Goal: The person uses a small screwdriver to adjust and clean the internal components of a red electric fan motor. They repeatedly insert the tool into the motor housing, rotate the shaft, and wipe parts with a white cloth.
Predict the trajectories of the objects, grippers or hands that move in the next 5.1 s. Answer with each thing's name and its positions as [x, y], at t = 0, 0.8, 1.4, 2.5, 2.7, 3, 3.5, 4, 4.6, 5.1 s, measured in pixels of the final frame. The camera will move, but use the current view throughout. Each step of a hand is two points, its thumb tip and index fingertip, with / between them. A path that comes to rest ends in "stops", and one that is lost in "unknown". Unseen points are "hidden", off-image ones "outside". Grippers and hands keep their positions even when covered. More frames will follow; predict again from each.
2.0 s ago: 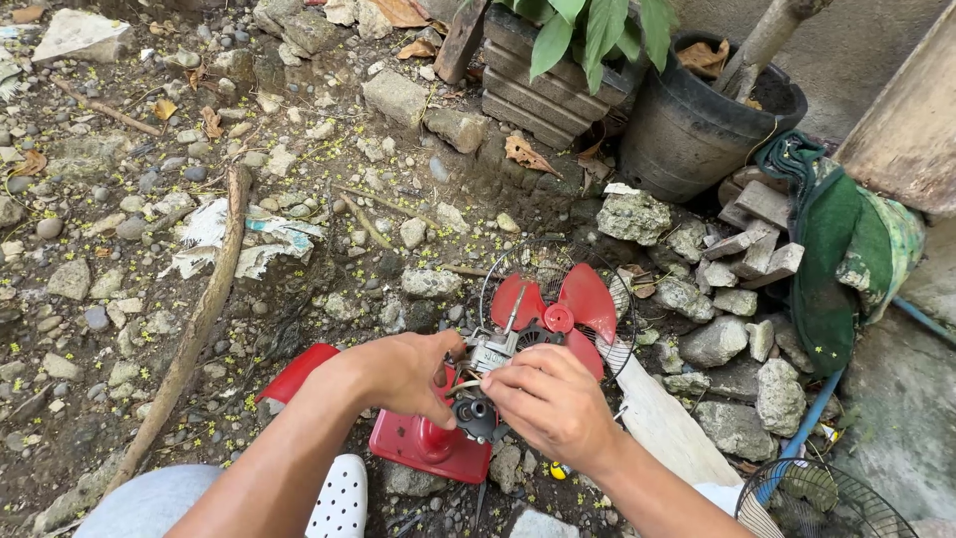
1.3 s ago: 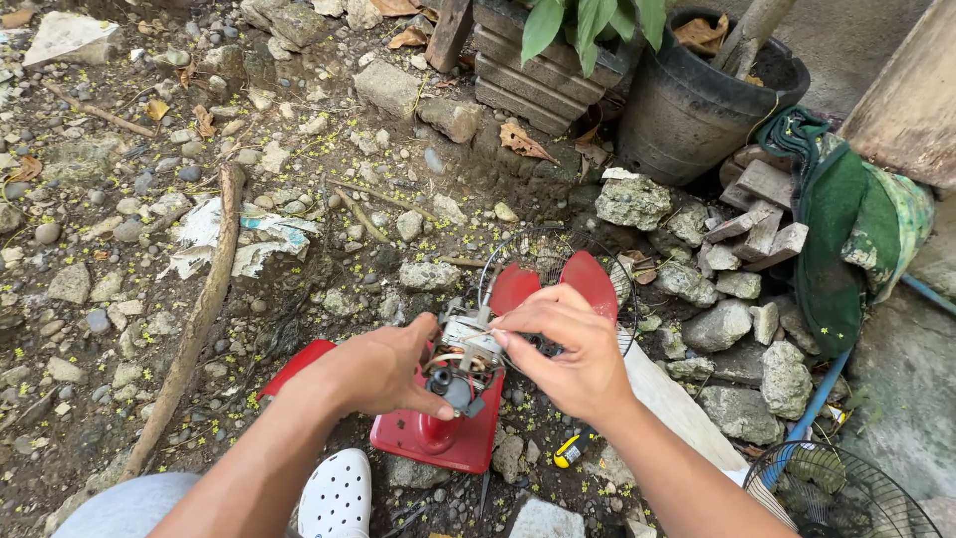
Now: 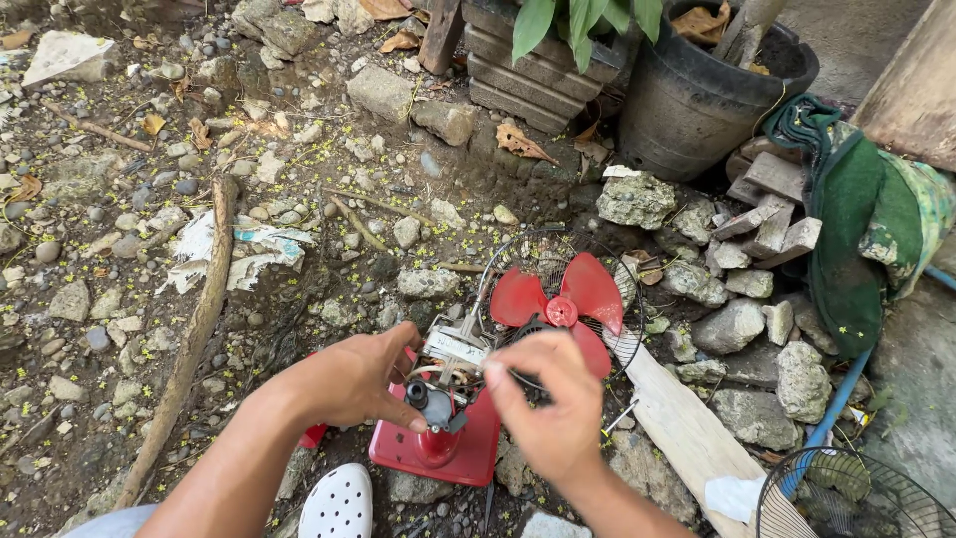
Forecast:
red fan stand with exposed motor: [442, 407] [426, 420] [398, 439] stops
left hand: [425, 431]/[413, 348] [420, 441]/[415, 366] [417, 459]/[413, 374] [435, 458]/[428, 367] stops
right hand: [491, 369]/[495, 358] [455, 371]/[452, 359] [464, 352]/[458, 340] [445, 393]/[431, 380] [442, 399]/[426, 388] [443, 406]/[419, 393] [452, 384]/[434, 375] [452, 384]/[436, 375] [466, 372]/[451, 364] [440, 397]/[421, 385]

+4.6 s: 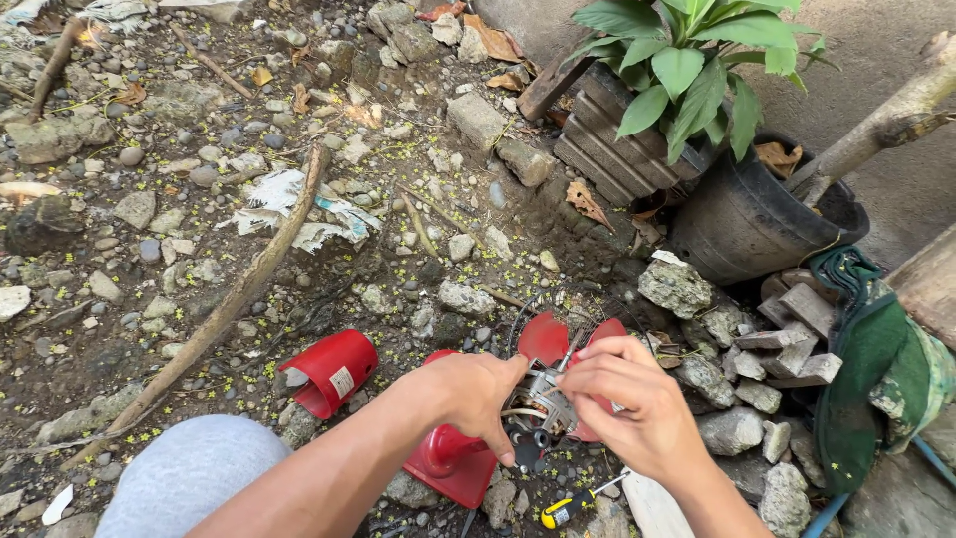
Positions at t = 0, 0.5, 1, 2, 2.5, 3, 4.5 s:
white cotton swab: [547, 377] [548, 375] [549, 374] [567, 348] [539, 322] [518, 320] [545, 289]
left hand: [501, 468]/[506, 386] [503, 471]/[508, 384] [502, 470]/[507, 384] [541, 361]/[535, 357] [539, 350]/[527, 351] [529, 348]/[522, 348] [535, 278]/[535, 271]
right hand: [577, 400]/[569, 389] [544, 414]/[533, 398] [578, 388]/[573, 377] [599, 347]/[595, 341] [557, 345]/[551, 323] [531, 344]/[531, 335] [562, 302]/[556, 303]

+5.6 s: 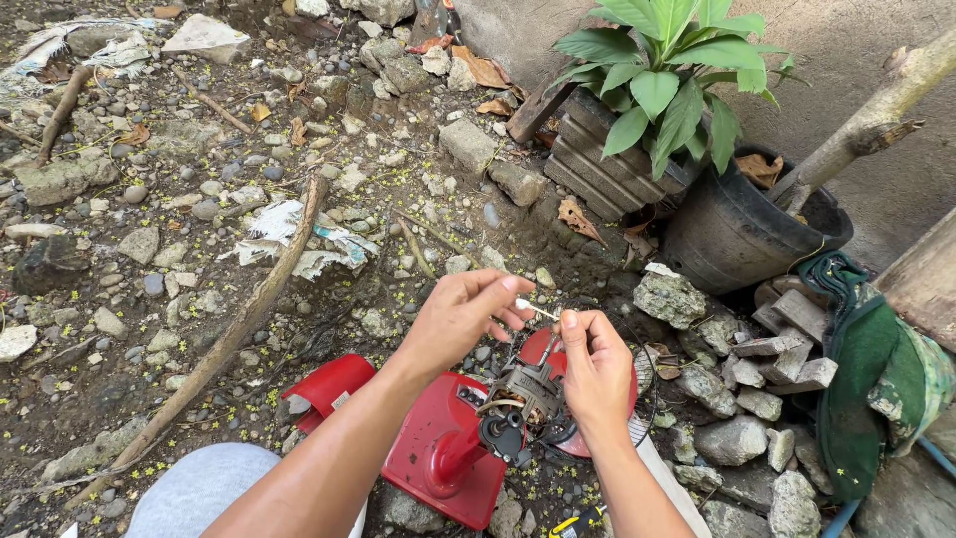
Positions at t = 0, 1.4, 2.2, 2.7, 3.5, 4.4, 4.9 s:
white cotton swab: [539, 311] [564, 344] [555, 344] [547, 346] [551, 355] [559, 360] [566, 340]
left hand: [512, 285]/[528, 293] [549, 334]/[543, 350] [548, 325]/[533, 362] [549, 326]/[530, 358] [551, 335]/[521, 365] [555, 346]/[529, 374] [544, 316]/[528, 360]
right hand: [569, 316]/[558, 332] [587, 327]/[576, 363] [576, 348]/[573, 358] [561, 358]/[561, 360] [559, 365]/[554, 374] [566, 374]/[573, 369] [593, 358]/[585, 341]

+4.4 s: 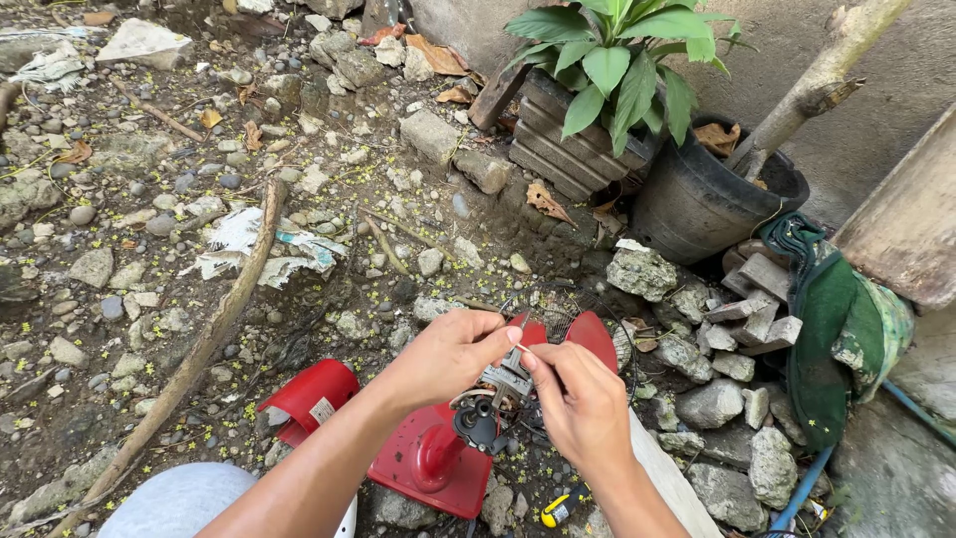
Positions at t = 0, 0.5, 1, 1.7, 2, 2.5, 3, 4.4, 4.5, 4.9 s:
white cotton swab: [521, 347] [529, 326] [519, 361] [511, 399] [512, 403] [506, 415] [497, 414] [499, 402] [512, 394] [491, 411]
left hand: [517, 333]/[495, 364] [504, 304]/[493, 349] [459, 463]/[440, 372] [519, 481]/[475, 409] [522, 481]/[472, 415] [521, 485]/[471, 419] [519, 486]/[470, 417] [512, 481]/[466, 409] [511, 478]/[465, 409] [510, 479]/[465, 396]
right hand: [528, 360]/[535, 354] [556, 341]/[548, 325] [554, 370]/[544, 357] [537, 406]/[533, 393] [537, 412]/[534, 400] [532, 434]/[522, 415] [527, 437]/[514, 422] [525, 412]/[515, 403] [538, 404]/[526, 391] [522, 425]/[511, 411]

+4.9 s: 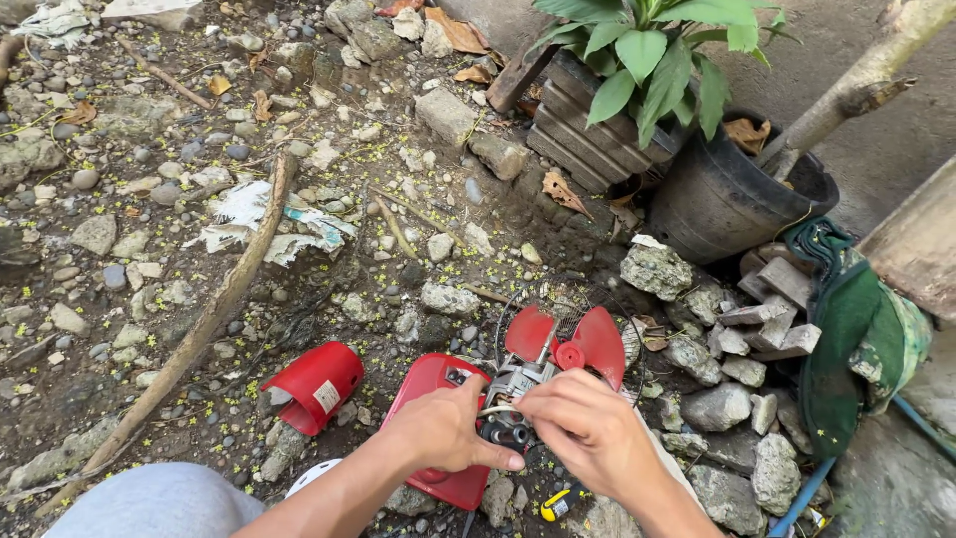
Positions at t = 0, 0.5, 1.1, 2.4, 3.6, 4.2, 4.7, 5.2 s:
red fan stand with exposed motor: [484, 421] [483, 423] [487, 414] [475, 413] [477, 419] [474, 414] [475, 405] [470, 406]
white cotton swab: [505, 407] [561, 388] [563, 342] [525, 352] [545, 418] [511, 419] [498, 407] [499, 407]
left hand: [519, 475]/[474, 386] [509, 468]/[467, 374] [517, 466]/[458, 435] [509, 449]/[455, 423] [474, 425]/[488, 337] [443, 417]/[450, 361] [454, 428]/[455, 368] [456, 440]/[459, 360]
right hand: [536, 423]/[526, 408] [596, 409]/[596, 394] [596, 349]/[591, 334] [551, 356]/[547, 341] [576, 444]/[577, 429] [520, 439]/[527, 429] [501, 421]/[506, 409] [496, 428]/[502, 415]

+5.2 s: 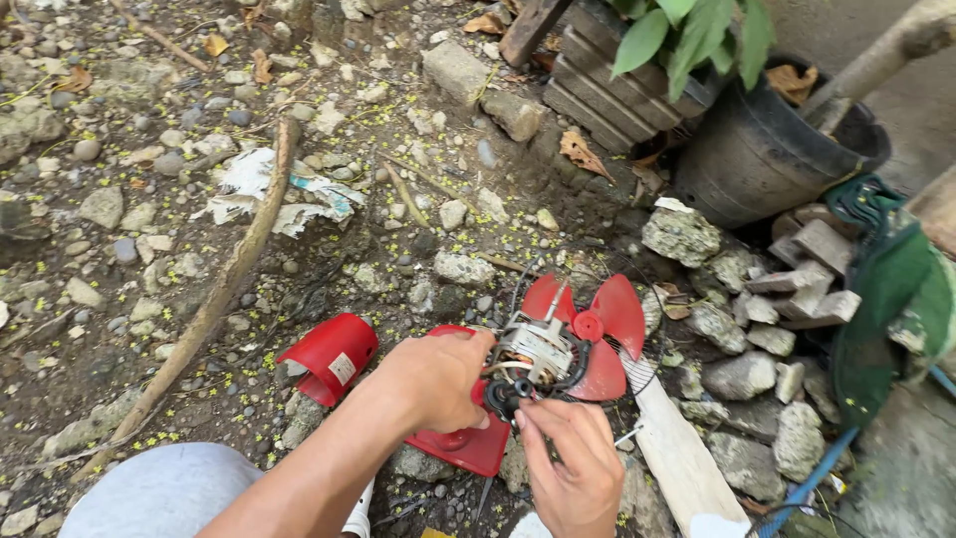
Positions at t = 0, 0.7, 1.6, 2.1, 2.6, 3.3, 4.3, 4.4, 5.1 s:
red fan stand with exposed motor: [493, 390] [497, 396] [507, 407] [507, 407] [507, 407] [509, 402] stops
white cotton swab: [526, 398] [532, 405] [554, 343] [529, 328] [483, 342] [477, 364] [476, 381] stops
left hand: [480, 429]/[481, 345] [502, 402]/[508, 368] [509, 357]/[510, 329] [507, 348]/[512, 321] [484, 331]/[475, 305] [465, 355]/[469, 360] [456, 378]/[468, 374] [459, 376]/[469, 373] [465, 367]/[470, 383]
right hand: [523, 419]/[530, 406] [532, 419]/[544, 418] [568, 352]/[567, 331] [541, 316]/[539, 303] [532, 317]/[529, 298] [577, 345]/[571, 334] stops

